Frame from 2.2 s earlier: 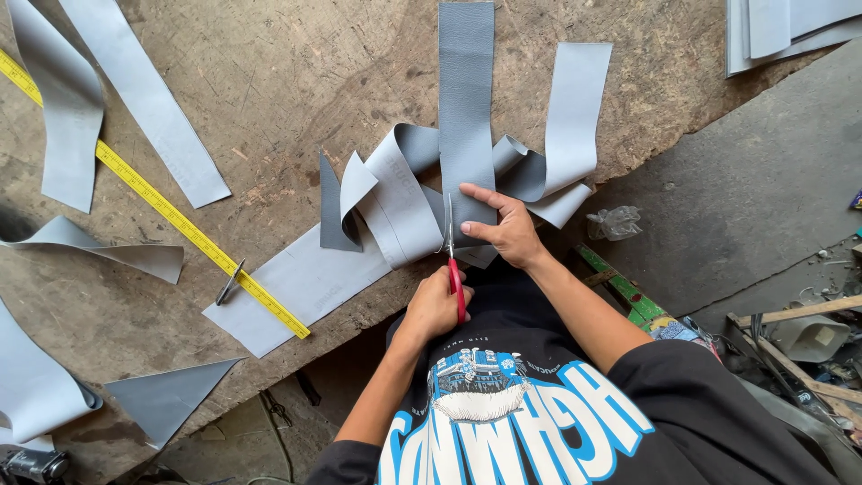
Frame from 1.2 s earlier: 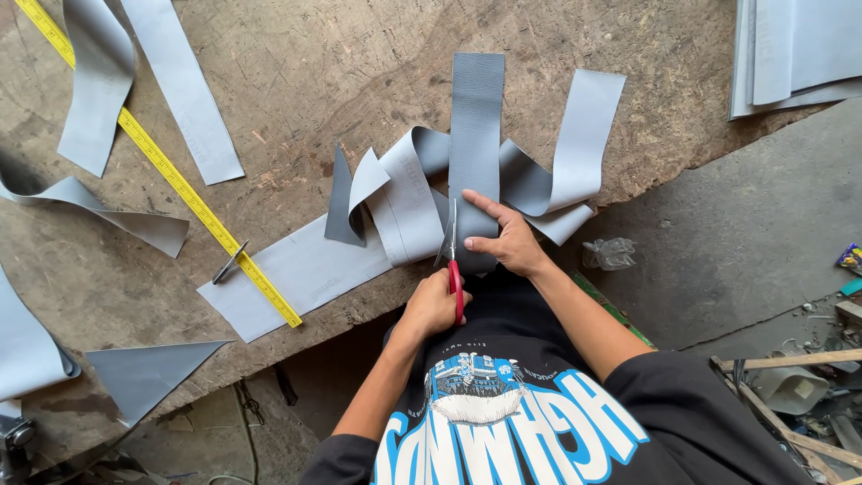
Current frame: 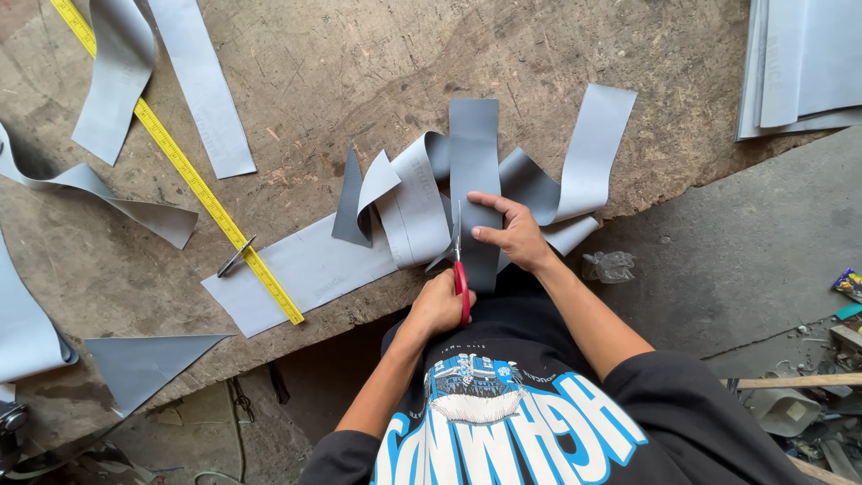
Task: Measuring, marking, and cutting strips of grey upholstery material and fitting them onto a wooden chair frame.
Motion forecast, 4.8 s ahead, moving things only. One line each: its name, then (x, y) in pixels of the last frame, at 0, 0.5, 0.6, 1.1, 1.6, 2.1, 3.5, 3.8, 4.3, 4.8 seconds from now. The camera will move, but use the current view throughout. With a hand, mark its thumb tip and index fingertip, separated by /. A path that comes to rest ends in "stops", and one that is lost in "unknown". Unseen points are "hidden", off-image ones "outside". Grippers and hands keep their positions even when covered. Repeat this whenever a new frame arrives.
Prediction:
red-handled scissors: (459, 267) (460, 268) (460, 268) (464, 269) (467, 274) (468, 275) (463, 276) (453, 276) (444, 268) (430, 270)
dark grey upholstery strip: (475, 222) (480, 237) (480, 237) (483, 245) (485, 254) (485, 262) (483, 245) (475, 243) (466, 240) (463, 242)
right hand: (471, 234)/(472, 194) (471, 251)/(470, 202) (471, 250)/(472, 202) (477, 244)/(478, 200) (478, 239)/(481, 200) (474, 254)/(475, 210) (473, 251)/(468, 196) (465, 248)/(460, 193) (452, 252)/(440, 195) (455, 257)/(445, 204)

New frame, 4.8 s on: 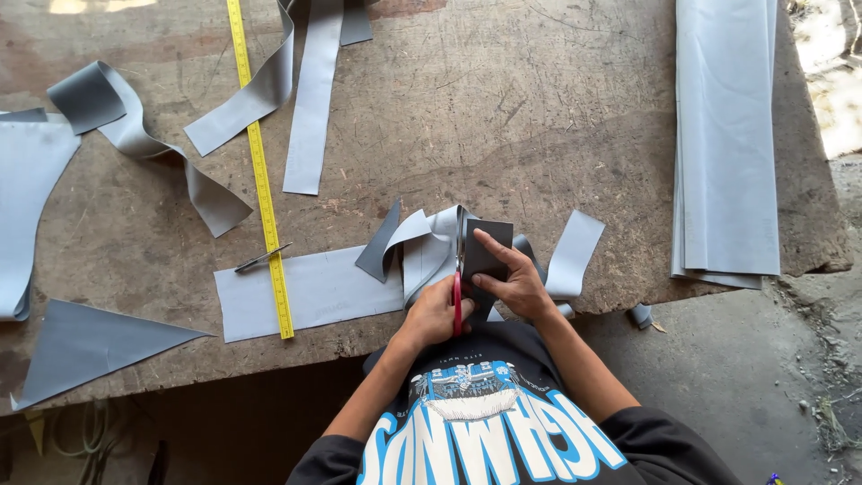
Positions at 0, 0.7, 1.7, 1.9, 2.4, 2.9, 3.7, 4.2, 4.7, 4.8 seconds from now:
red-handled scissors: (458, 276) (432, 303) (434, 308) (433, 307) (434, 309) (436, 306) (363, 297) (381, 298) stops
dark grey upholstery strip: (483, 269) (479, 291) (479, 294) (479, 293) (481, 294) (476, 294) (490, 267) (485, 236) (364, 35) (324, 73)
left hand: (477, 308)/(472, 306) (425, 339)/(416, 325) (421, 342)/(418, 328) (419, 340)/(417, 327) (422, 338)/(420, 326) (428, 334)/(423, 327) (373, 314)/(347, 305) (438, 288)/(443, 286) (299, 74)/(286, 76) (272, 106)/(248, 107)
right hand: (473, 281)/(478, 235) (478, 292)/(467, 275) (485, 299)/(471, 280) (485, 299)/(470, 280) (482, 302)/(468, 284) (477, 305)/(462, 288) (497, 232)/(513, 172) (461, 170)/(497, 108) outside outside

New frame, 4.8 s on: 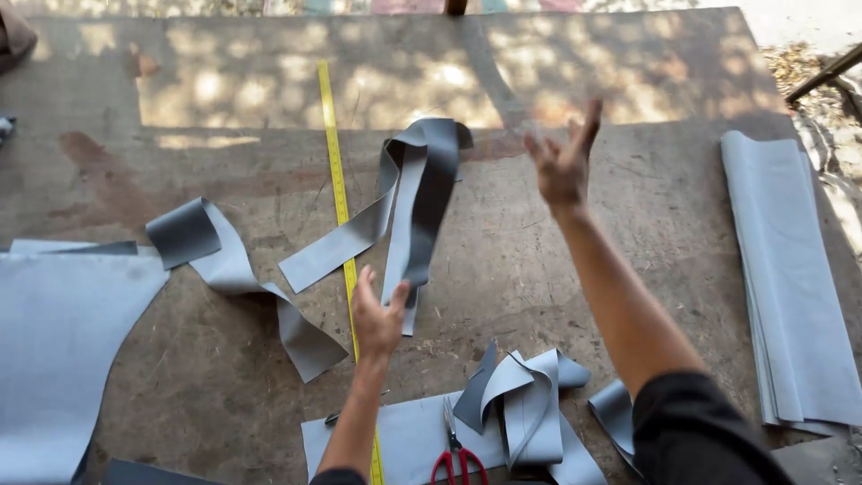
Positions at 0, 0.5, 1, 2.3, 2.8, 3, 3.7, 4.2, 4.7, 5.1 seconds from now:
long light grey upholstery strip: (614, 415) (614, 415) (614, 415) (614, 415) (610, 420) (587, 436) (476, 337) (447, 244) (443, 212) (443, 212)
wide grey strip with marked line: (532, 408) (532, 408) (555, 404) (677, 318) (648, 314) stops
thin grey offcut sliver: (544, 411) (544, 411) (551, 400) (572, 260) stops
left hand: (407, 278)/(367, 268) (451, 470)/(425, 437) outside/(450, 457) (505, 481)/(481, 458) (537, 460)/(528, 440) (588, 461)/(565, 440) (504, 321)/(507, 320) (445, 111)/(446, 114) (489, 194)/(499, 179) (499, 406)/(507, 393)
right hand: (525, 131)/(599, 93) (558, 415)/(579, 385) (579, 413)/(577, 410) (725, 359)/(758, 340) (638, 438)/(659, 420) (627, 463)/(631, 420) (565, 472)/(566, 468) (525, 397)/(524, 403) (604, 338)/(612, 322) (653, 380)/(674, 368)

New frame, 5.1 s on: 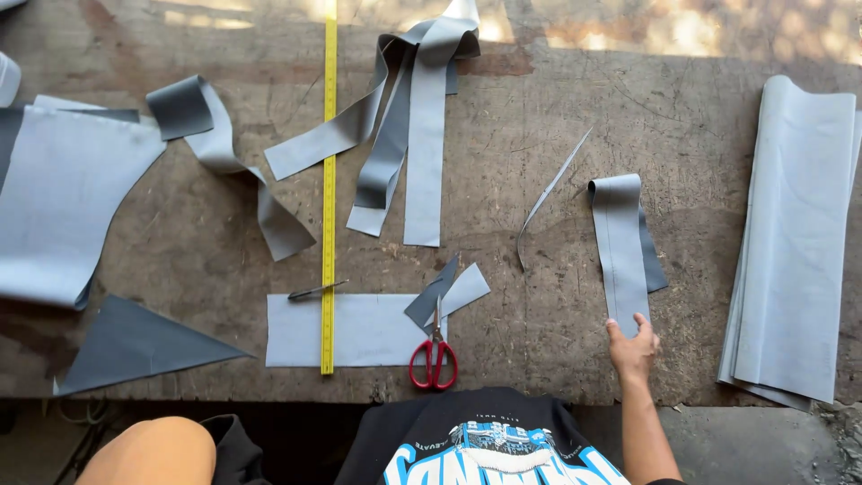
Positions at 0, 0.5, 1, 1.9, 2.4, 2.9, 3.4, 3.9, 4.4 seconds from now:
long yellow ruler: (329, 172) (329, 172) (329, 172) (335, 188) (333, 147) (313, 123) (316, 250) (357, 234) (350, 248)
long light grey upholstery strip: (427, 121) (427, 121) (427, 121) (518, 213) (510, 231) (507, 227) stops
twisted grey upholstery strip: (353, 124) (353, 124) (353, 124) (353, 124) (369, 90) (445, 149) stops
left hand: (343, 237)/(345, 221) (215, 335)/(192, 334) (346, 231)/(352, 226) (340, 342)/(320, 329) (351, 325)/(348, 325) (336, 360)/(334, 370) (495, 344)/(487, 347) (424, 282)/(418, 249) (403, 253)/(401, 242)
right hand: (610, 323)/(636, 316) (580, 320)/(603, 313) (411, 219)/(446, 204) (525, 353)/(549, 315) (546, 383)/(539, 368) (534, 372)/(550, 345) (524, 364)/(513, 347) (549, 295)/(547, 290) (530, 250)/(545, 241)

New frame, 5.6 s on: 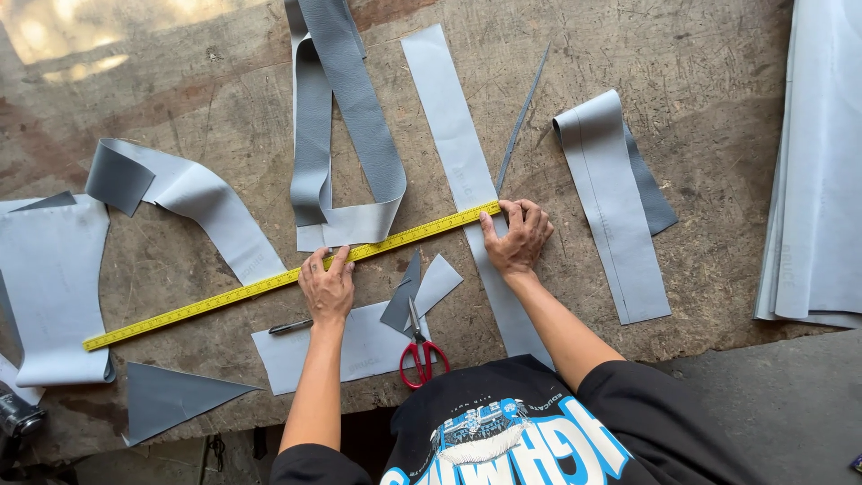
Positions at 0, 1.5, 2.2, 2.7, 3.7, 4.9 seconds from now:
red-handled scissors: (420, 345) (412, 351) (437, 407) (454, 430) (460, 475) (460, 479)
long yellow ruler: (296, 275) (152, 318) stops
long light grey upholstery strip: (471, 189) (481, 217) (486, 234) (481, 238) (480, 280) (484, 288)
left hand: (350, 261)/(346, 250) (428, 386)/(403, 376) (468, 432)/(458, 432) (472, 467)/(468, 429) outside outside
right hand: (483, 214)/(502, 204) (489, 349)/(520, 294) (503, 395)/(499, 360) (486, 412)/(482, 380) (460, 440)/(464, 409) (460, 443)/(469, 407)

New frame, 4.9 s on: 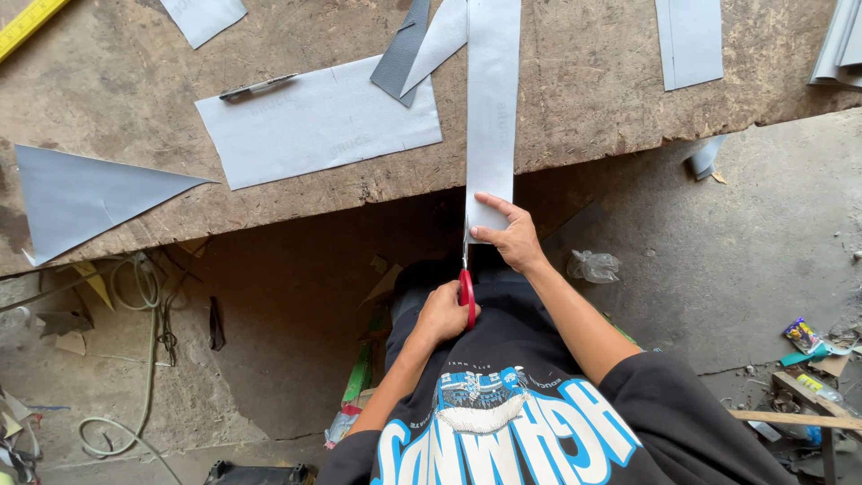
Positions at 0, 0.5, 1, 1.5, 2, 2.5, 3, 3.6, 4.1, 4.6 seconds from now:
red-handled scissors: (466, 272) (466, 266) (461, 259) (458, 260) (459, 250) (459, 246) (459, 249) (460, 244) (465, 241) (465, 238)
long light grey upholstery strip: (493, 81) (489, 86) (486, 86) (487, 57) stops
left hand: (474, 312)/(469, 301) (480, 304)/(471, 292) (473, 294)/(467, 287) (469, 294)/(463, 276) (470, 289)/(465, 277) (469, 281)/(463, 272) (470, 285)/(466, 275) (472, 280)/(465, 272) (477, 276)/(468, 270) (476, 273)/(469, 267)
right hand: (468, 231)/(479, 194) (467, 244)/(474, 203) (465, 250)/(471, 210) (476, 215)/(481, 180) (466, 221)/(469, 190) (464, 233)/(468, 192) (470, 215)/(471, 179) (469, 215)/(468, 186) (471, 215)/(471, 188) (474, 228)/(473, 190)

